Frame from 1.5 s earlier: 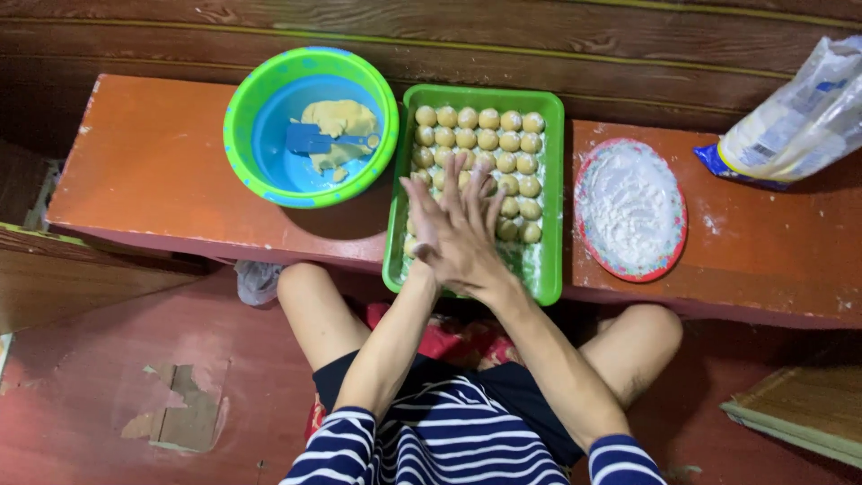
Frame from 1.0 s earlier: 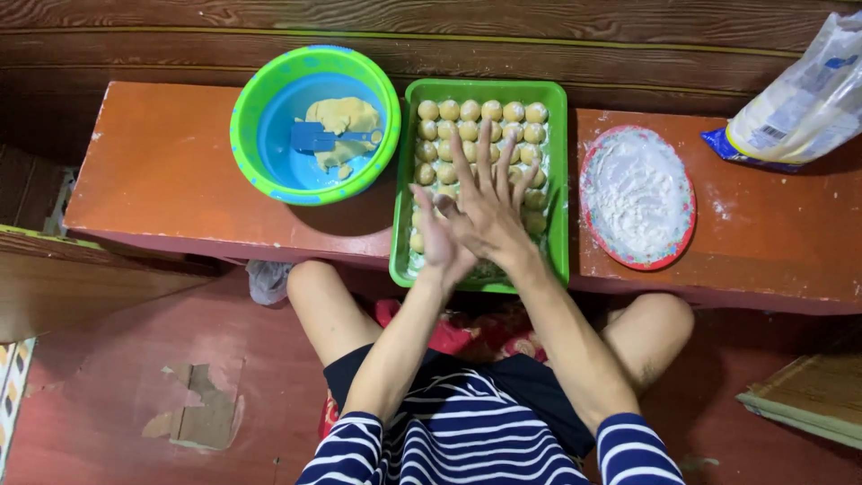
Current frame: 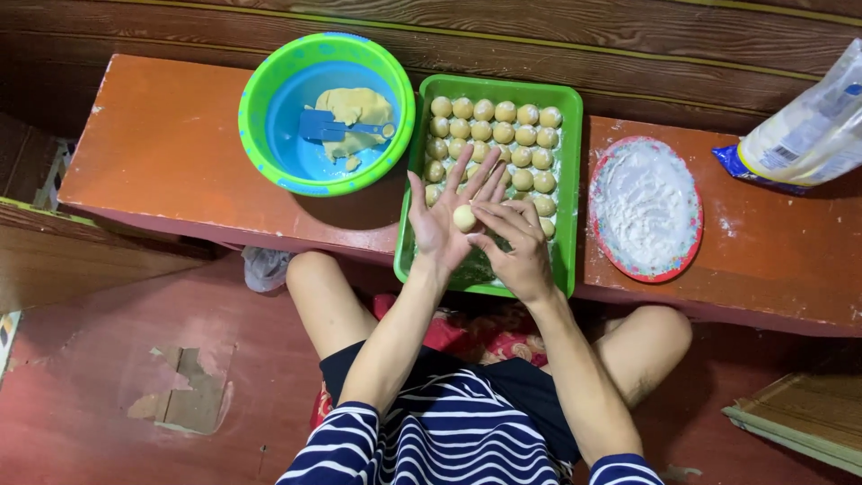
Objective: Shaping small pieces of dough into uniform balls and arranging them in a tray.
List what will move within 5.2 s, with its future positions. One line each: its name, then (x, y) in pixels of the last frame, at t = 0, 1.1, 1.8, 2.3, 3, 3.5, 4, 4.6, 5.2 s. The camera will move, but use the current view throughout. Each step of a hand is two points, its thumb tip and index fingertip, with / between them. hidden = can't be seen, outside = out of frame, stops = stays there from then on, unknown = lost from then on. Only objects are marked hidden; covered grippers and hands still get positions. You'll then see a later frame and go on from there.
pale yellow dough piece: (465, 217) (488, 220) (479, 223) (477, 233) (481, 233) (487, 225) (474, 247) (472, 245) (471, 240)
left hand: (401, 173)/(470, 146) (459, 201)/(490, 215) (490, 223)/(496, 223) (463, 216)/(485, 231) (466, 221)/(488, 230) (454, 217)/(472, 232) (428, 214)/(426, 202) stops
right hand: (466, 236)/(473, 208) (482, 234)/(499, 194) (478, 237)/(479, 206) (470, 244)/(479, 203) (471, 247)/(477, 213) (479, 243)/(479, 213) (473, 258)/(466, 240) (474, 259)/(468, 234) (474, 256)/(482, 237)

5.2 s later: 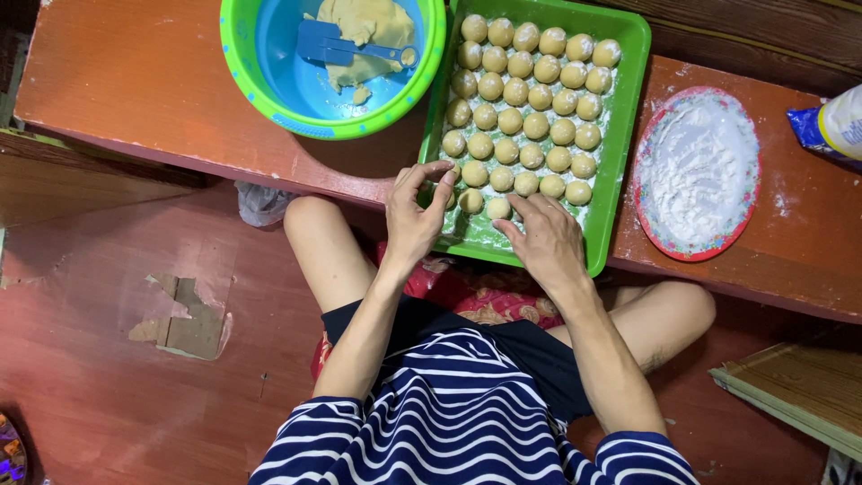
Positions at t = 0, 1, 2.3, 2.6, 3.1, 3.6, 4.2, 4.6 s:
pale yellow dough piece: (498, 209) (498, 209) (498, 209) (498, 209) (499, 206) (546, 141) (517, 159) (510, 159)
left hand: (452, 176)/(452, 166) (452, 176)/(453, 167) (455, 179)/(455, 170) (455, 179)/(456, 170) (455, 178)/(455, 169) (494, 143)/(497, 132) (525, 166)/(520, 148) (519, 163)/(511, 158)
right hand: (498, 224)/(509, 202) (496, 220)/(510, 201) (494, 218)/(509, 198) (492, 218)/(507, 198) (495, 217)/(508, 196) (544, 152)/(550, 125) (515, 172)/(526, 137) (514, 171)/(535, 140)

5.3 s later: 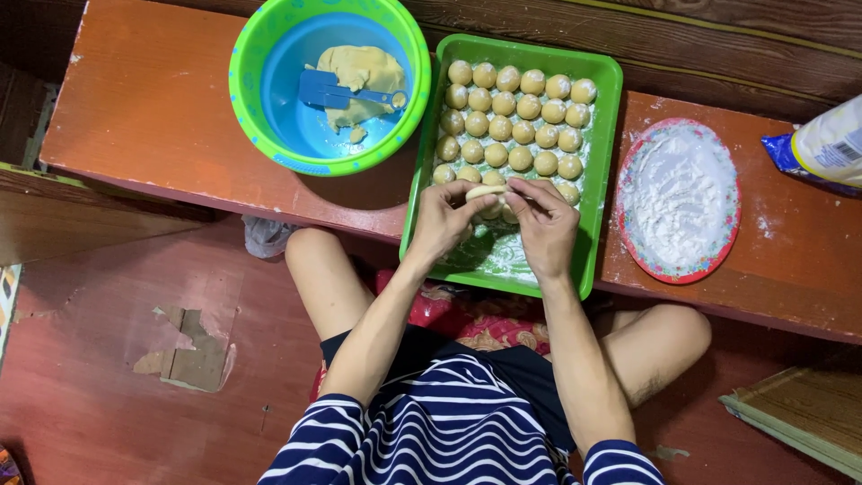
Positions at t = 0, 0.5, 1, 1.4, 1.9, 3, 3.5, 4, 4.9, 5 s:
left hand: (498, 198)/(493, 190) (487, 186)/(492, 180) (508, 214)/(498, 184) (505, 214)/(498, 182) (495, 196)/(490, 195) (500, 204)/(498, 196) (493, 194)/(496, 201) (504, 200)/(498, 186) (496, 208)/(497, 193) (500, 207)/(501, 190)

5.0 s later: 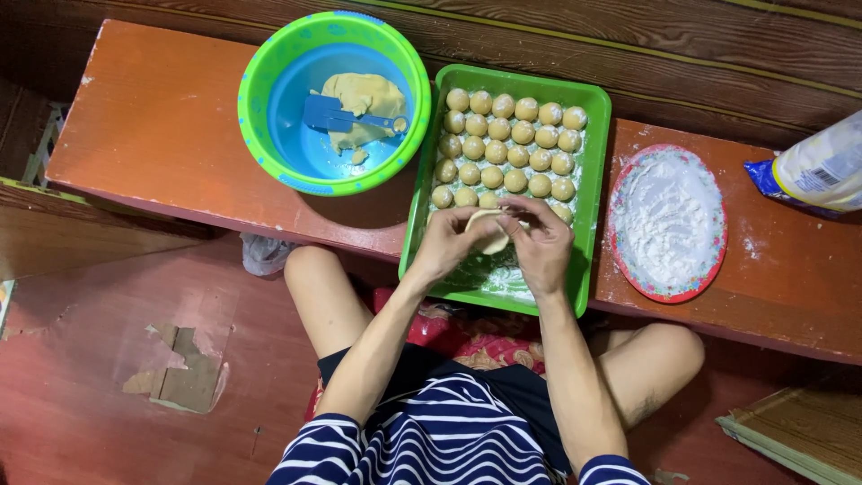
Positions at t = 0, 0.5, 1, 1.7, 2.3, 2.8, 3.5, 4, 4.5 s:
pale yellow dough piece: (489, 229) (490, 215) (497, 216) (569, 207) (539, 205) (488, 185) (493, 193) stops
left hand: (498, 227)/(499, 211) (492, 218)/(487, 197) (500, 221)/(495, 209) (503, 269)/(526, 266) (479, 202)/(476, 205) (480, 176)/(479, 162) (495, 190)/(498, 180) (493, 186)/(495, 181) (504, 197)/(504, 197)
right hand: (493, 217)/(505, 200) (497, 219)/(507, 203) (502, 215)/(514, 198) (603, 210)/(618, 191) (543, 199)/(565, 181) (502, 182)/(518, 155) (496, 188)/(512, 164) (504, 191)/(510, 173) (501, 192)/(512, 172)

